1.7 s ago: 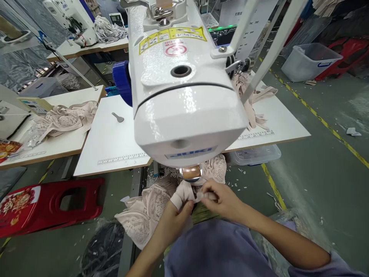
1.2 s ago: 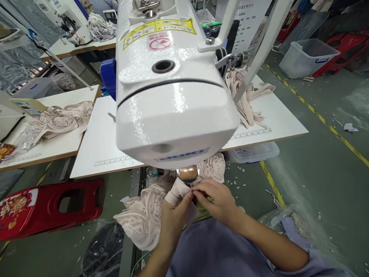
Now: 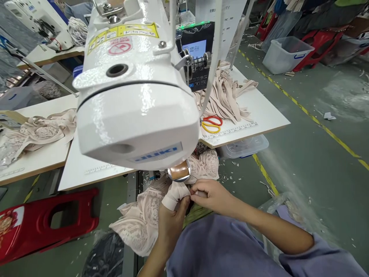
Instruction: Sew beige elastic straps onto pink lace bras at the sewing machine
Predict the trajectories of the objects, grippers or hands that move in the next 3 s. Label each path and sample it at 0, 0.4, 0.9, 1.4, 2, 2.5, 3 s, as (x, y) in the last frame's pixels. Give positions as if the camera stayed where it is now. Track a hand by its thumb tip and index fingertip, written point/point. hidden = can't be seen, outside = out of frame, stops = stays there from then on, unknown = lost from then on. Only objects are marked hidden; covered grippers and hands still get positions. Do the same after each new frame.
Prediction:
pink lace bra: (192, 180) (193, 178) (194, 176) (195, 175) (187, 184) (174, 180) (172, 181)
left hand: (189, 195)/(191, 194) (190, 194)/(191, 199) (192, 195)/(196, 192) (193, 192)/(192, 195) (150, 216)/(167, 184) (178, 194)/(179, 177) (178, 187)/(181, 171)
right hand: (193, 195)/(191, 198) (199, 194)/(195, 191) (197, 195)/(193, 192) (195, 194)/(197, 197) (194, 189)/(190, 188) (187, 170)/(196, 169) (187, 166)/(184, 169)

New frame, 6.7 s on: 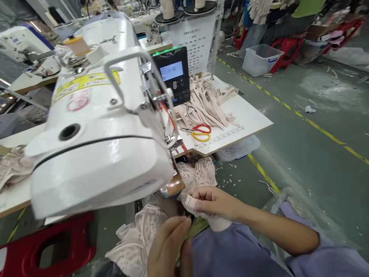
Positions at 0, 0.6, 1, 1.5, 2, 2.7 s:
pink lace bra: (199, 183) (189, 201) (187, 190) (193, 189) (179, 203) (182, 204)
red and yellow scissors: (197, 132) (197, 132) (197, 132) (197, 134) (213, 180) (201, 216)
right hand: (192, 206)/(196, 209) (188, 203)/(185, 198) (184, 204)/(181, 201) (197, 145)/(193, 144) (217, 174)/(212, 166) (215, 214)/(206, 206)

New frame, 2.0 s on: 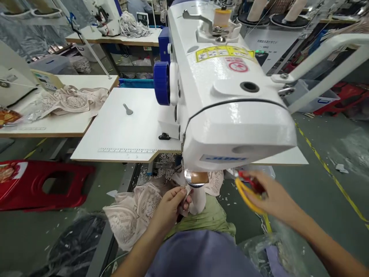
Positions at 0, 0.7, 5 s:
pink lace bra: (202, 192) (201, 195) (210, 185)
red and yellow scissors: (245, 187) (225, 213) (235, 137)
left hand: (191, 188)/(188, 198) (191, 194)/(187, 206) (192, 199)/(192, 175)
right hand: (241, 185)/(238, 175) (227, 218)/(220, 208) (203, 152)/(202, 153)

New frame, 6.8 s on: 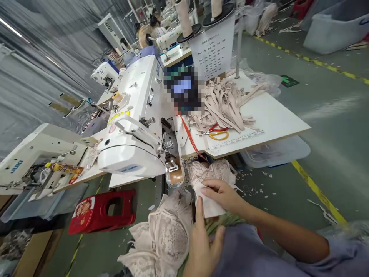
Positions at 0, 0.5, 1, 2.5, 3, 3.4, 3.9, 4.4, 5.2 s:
pink lace bra: (209, 185) (198, 198) (190, 206) (207, 182) (199, 184) (213, 177) stops
pink lace bra: (161, 239) (161, 239) (161, 239) (161, 239) (152, 227) (164, 229) (204, 216) (199, 213) (183, 215)
beige elastic strap: hidden hidden hidden hidden hidden hidden hidden (195, 120) (189, 180)
left hand: (217, 224)/(198, 198) (181, 235)/(184, 220) (162, 261)/(164, 276) (195, 202)/(196, 188) (145, 246)/(145, 256) (166, 223)/(170, 229) (191, 193)/(195, 200) (187, 195)/(192, 196) (186, 193)/(195, 206)
right hand: (199, 190)/(199, 196) (186, 230)/(190, 238) (171, 272)/(174, 265) (203, 178)/(208, 170) (187, 189)/(189, 181) unknown

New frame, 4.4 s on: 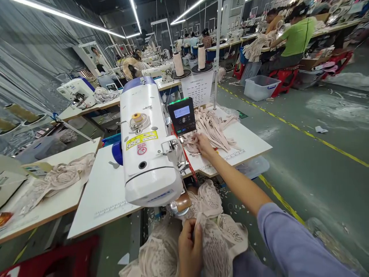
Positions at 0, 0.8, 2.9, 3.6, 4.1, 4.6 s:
pink lace bra: (216, 242) (198, 241) (180, 226) (183, 223) (195, 209) (199, 210)
beige elastic strap: (193, 142) (203, 202) hidden hidden (187, 203) (184, 200)
left hand: (198, 223)/(200, 223) (203, 219)/(212, 234) (180, 210)/(183, 202) (179, 208)/(184, 202) (178, 213)/(183, 208) (180, 214)/(183, 207)
right hand: (192, 132)/(194, 139) (196, 209)/(195, 213) unknown

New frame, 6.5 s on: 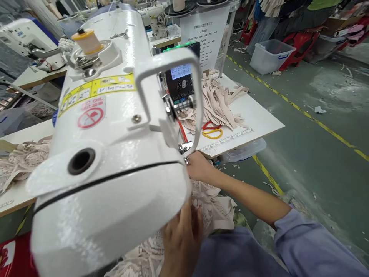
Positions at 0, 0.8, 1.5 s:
pink lace bra: (209, 208) (199, 212) (200, 213)
left hand: (191, 208)/(187, 192) (167, 196)/(161, 202) (173, 194)/(160, 194)

